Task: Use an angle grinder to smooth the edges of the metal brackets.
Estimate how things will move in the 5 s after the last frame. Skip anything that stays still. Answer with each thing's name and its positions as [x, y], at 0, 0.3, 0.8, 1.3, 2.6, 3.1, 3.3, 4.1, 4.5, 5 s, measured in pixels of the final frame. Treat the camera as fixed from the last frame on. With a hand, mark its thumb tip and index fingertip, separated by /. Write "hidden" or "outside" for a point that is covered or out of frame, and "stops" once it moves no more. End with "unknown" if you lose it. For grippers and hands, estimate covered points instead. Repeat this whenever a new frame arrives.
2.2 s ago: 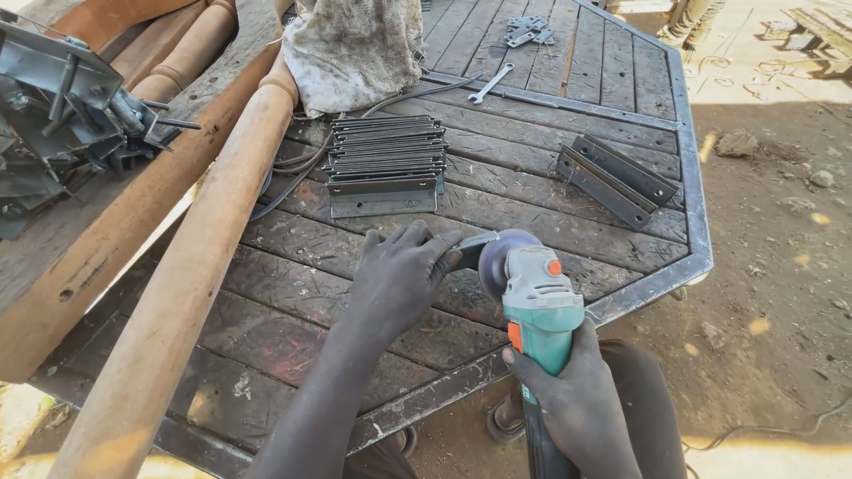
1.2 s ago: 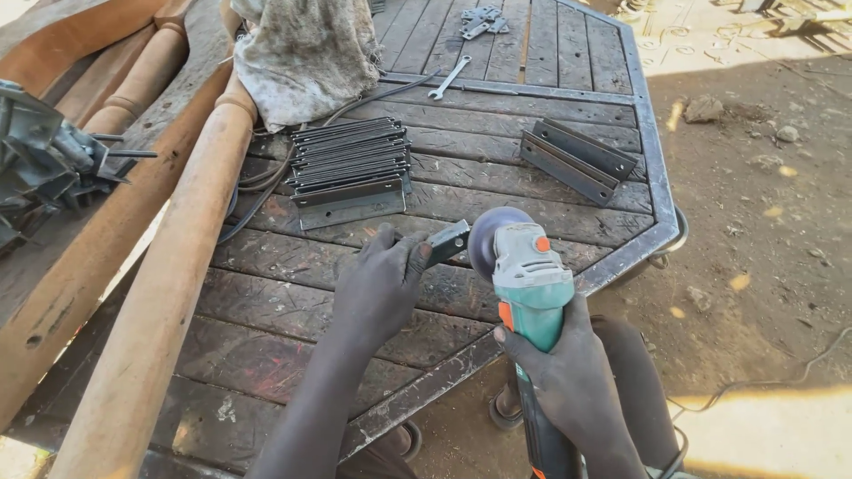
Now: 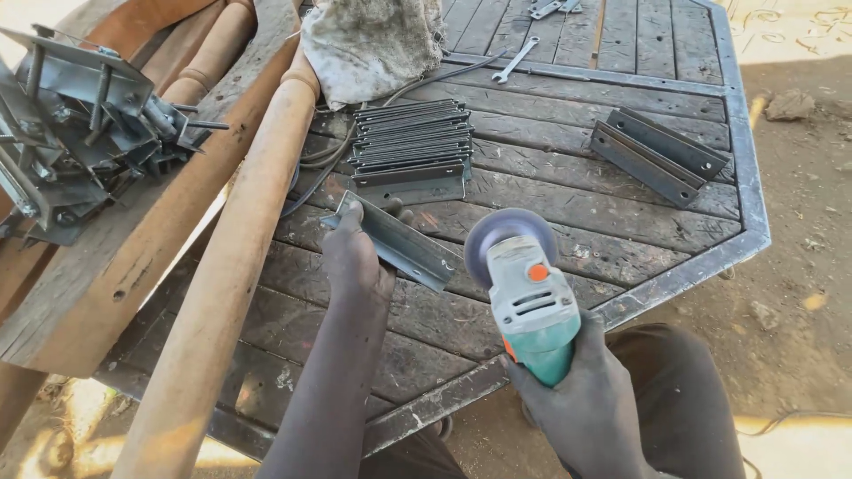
teal angle grinder: [539, 326] [548, 316] [532, 336] [513, 342] [500, 344] [494, 346] [498, 339] [491, 346] [522, 333] [495, 335]
steel angle bracket: [393, 243] [404, 239] [381, 230] [378, 243] [380, 245] [378, 243] [372, 243] [355, 241] [353, 228] [356, 232]
left hand: [355, 206]/[368, 207] [360, 205]/[371, 209] [316, 182]/[345, 197] [322, 183]/[344, 194] [342, 185]/[358, 205] [343, 183]/[358, 207] [332, 186]/[350, 203] [291, 187]/[335, 206] [298, 187]/[327, 170] [276, 184]/[315, 180]
right hand: [509, 364]/[563, 324] [513, 354]/[565, 325] [520, 356]/[516, 324] [496, 374]/[499, 327] [473, 392]/[491, 317] [465, 391]/[486, 314] [470, 379]/[490, 313] [469, 388]/[483, 315] [492, 371]/[511, 317] [466, 377]/[501, 323]

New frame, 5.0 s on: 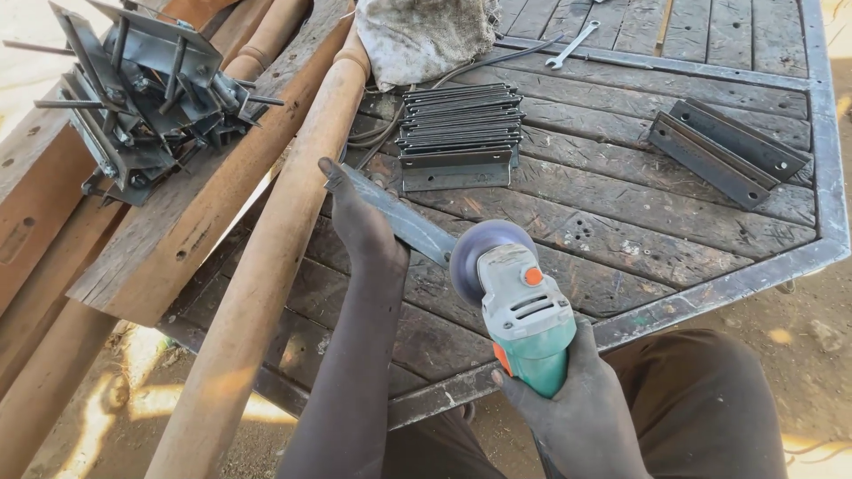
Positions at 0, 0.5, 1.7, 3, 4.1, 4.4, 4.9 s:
teal angle grinder: [532, 333] [576, 331] [561, 336] [513, 347] [534, 354] [650, 344] [837, 351]
steel angle bracket: [395, 216] [397, 207] [387, 211] [395, 217] [396, 225] [421, 194] [498, 278]
left hand: [321, 162]/[358, 160] [314, 153]/[366, 135] [306, 158]/[344, 151] [328, 164]/[363, 165] [305, 175]/[354, 185] [437, 182]/[416, 188] [473, 255]/[458, 230]
right hand: [499, 373]/[539, 321] [541, 360]/[564, 316] [528, 369]/[549, 317] [485, 394]/[508, 323] [524, 389]/[523, 340] [638, 370]/[618, 334] [837, 372]/[772, 332]

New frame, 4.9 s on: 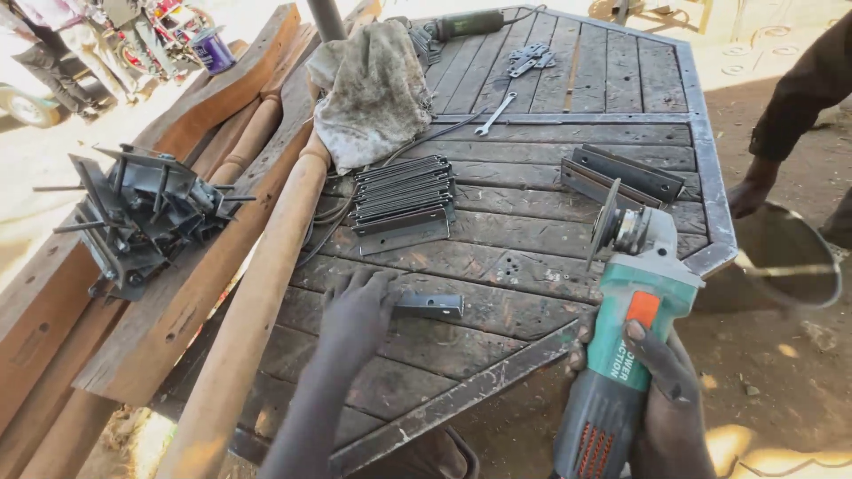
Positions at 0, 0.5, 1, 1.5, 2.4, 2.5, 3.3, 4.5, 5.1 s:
teal angle grinder: [636, 313] [619, 311] [666, 305] [709, 316] [703, 320] [701, 319] [681, 324] [589, 277] [552, 260]
steel angle bracket: [419, 305] [405, 286] [421, 221] [412, 214] stops
steel angle bracket: [596, 190] [596, 190] [596, 190] [598, 196] [588, 213] [586, 213] [513, 264] [464, 253] [471, 245]
steel angle bracket: [612, 181] [612, 181] [612, 181] [608, 188] [609, 200] [611, 196] [548, 192] stops
small bunch of nested dark brackets: [631, 173] [631, 173] [631, 173] [611, 168] [612, 193] [607, 193] [595, 189] stops
left hand: [399, 290]/[391, 272] [368, 277]/[379, 271] [397, 223]/[389, 214] [589, 189]/[607, 178] [599, 167]/[599, 173] [591, 173]/[608, 156] [507, 254]/[485, 233] [442, 228]/[465, 249] [451, 226]/[458, 242]
right hand: [629, 327]/[604, 308] [612, 322]/[588, 300] [663, 314]/[631, 303] [709, 322]/[670, 303] [700, 327]/[659, 316] [699, 324]/[655, 321] [679, 332]/[648, 315] [559, 297]/[578, 268] [528, 272]/[544, 260]

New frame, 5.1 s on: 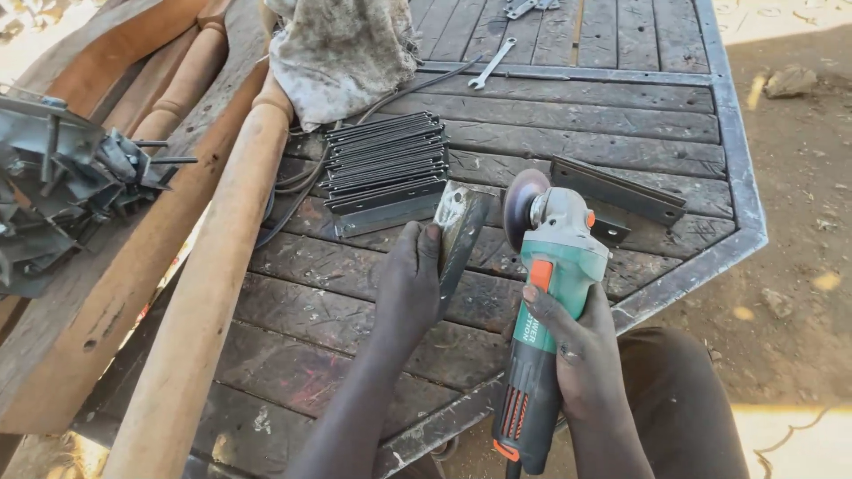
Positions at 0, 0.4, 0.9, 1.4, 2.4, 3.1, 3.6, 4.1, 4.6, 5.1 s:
teal angle grinder: [556, 277] [553, 279] [553, 279] [547, 282] [580, 286] [556, 295] [549, 301] [574, 299] [575, 298] [558, 307]
steel angle bracket: [453, 243] [456, 244] [457, 244] [457, 251] [435, 240] [436, 254] [435, 258] [433, 258] [432, 232] [435, 245]
left hand: [431, 226]/[438, 240] [438, 230]/[436, 260] [438, 229]/[437, 261] [441, 233]/[438, 263] [404, 217]/[424, 246] [414, 219]/[426, 260] [414, 222]/[421, 263] [416, 222]/[425, 259] [408, 222]/[409, 251] [393, 260]/[418, 240]
right hand: [529, 294]/[544, 273] [526, 295]/[542, 267] [522, 295]/[540, 269] [515, 301]/[538, 261] [588, 304]/[542, 301] [574, 315]/[526, 337] [550, 322]/[510, 314] [589, 318]/[535, 319] [570, 322]/[550, 315] [525, 336]/[547, 302]

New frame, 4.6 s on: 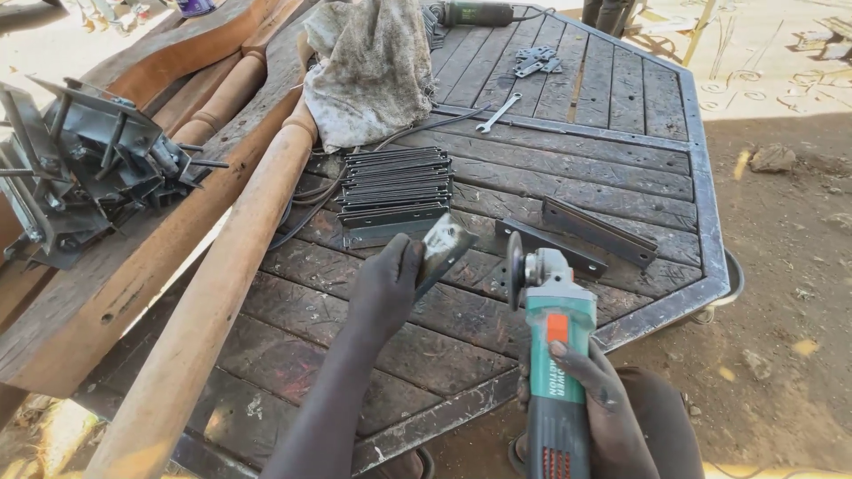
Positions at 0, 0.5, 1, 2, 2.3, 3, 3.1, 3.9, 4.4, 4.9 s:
teal angle grinder: [559, 327] [543, 331] [543, 335] [564, 324] [551, 325] [526, 332] [523, 335] [517, 338] [530, 339] [537, 335]
steel angle bracket: [437, 257] [438, 268] [438, 262] [384, 255] [417, 278] [417, 283] [421, 283] [431, 276] [431, 274] [433, 263]
left hand: [416, 245]/[414, 272] [399, 278]/[422, 263] [416, 272]/[425, 260] [359, 238]/[405, 229] [407, 251]/[411, 245] [385, 247]/[401, 281] [388, 248]/[400, 281] [401, 255]/[408, 285] [397, 259]/[405, 282] [406, 260]/[412, 276]
right hand: [553, 348]/[536, 341] [511, 354]/[533, 327] [507, 353]/[540, 316] [541, 340]/[557, 331] [532, 341]/[534, 326] [509, 352]/[514, 329] [503, 354]/[511, 332] [498, 361]/[503, 341] [514, 360]/[516, 336] [500, 358]/[535, 316]

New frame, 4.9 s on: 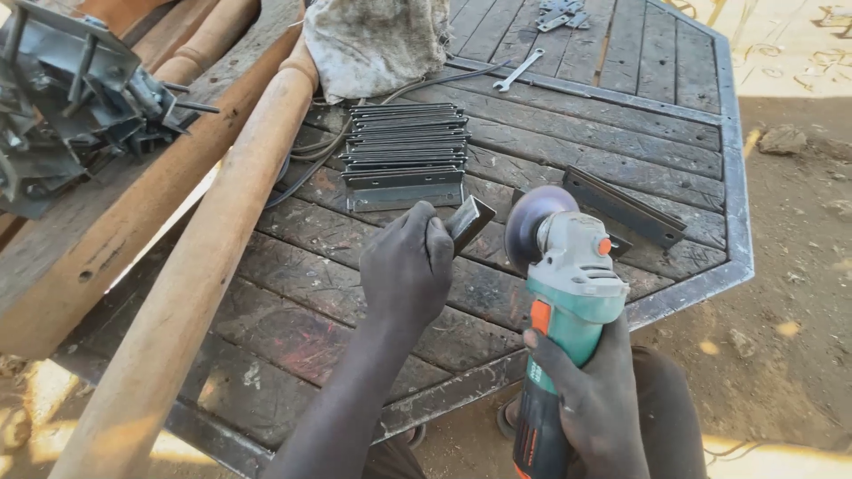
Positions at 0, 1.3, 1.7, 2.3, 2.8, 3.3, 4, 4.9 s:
teal angle grinder: [570, 313] [524, 317] [529, 318] [484, 332] [475, 332] [475, 335] [476, 334] [482, 334]
steel angle bracket: [459, 229] [357, 236] [366, 231] [355, 238] [351, 239] [352, 239] [344, 236] [331, 235]
left hand: [432, 225]/[434, 242] [289, 187]/[316, 190] [290, 181]/[322, 183] [287, 194]/[314, 201] [290, 196]/[315, 203] [287, 200]/[313, 204] [273, 201]/[297, 199] [251, 167]/[294, 183]
right hand: [530, 335]/[566, 292] [487, 341]/[521, 302] [506, 341]/[518, 310] [468, 359]/[468, 323] [456, 361]/[462, 326] [456, 366]/[460, 315] [461, 361]/[460, 322] [472, 358]/[466, 324]

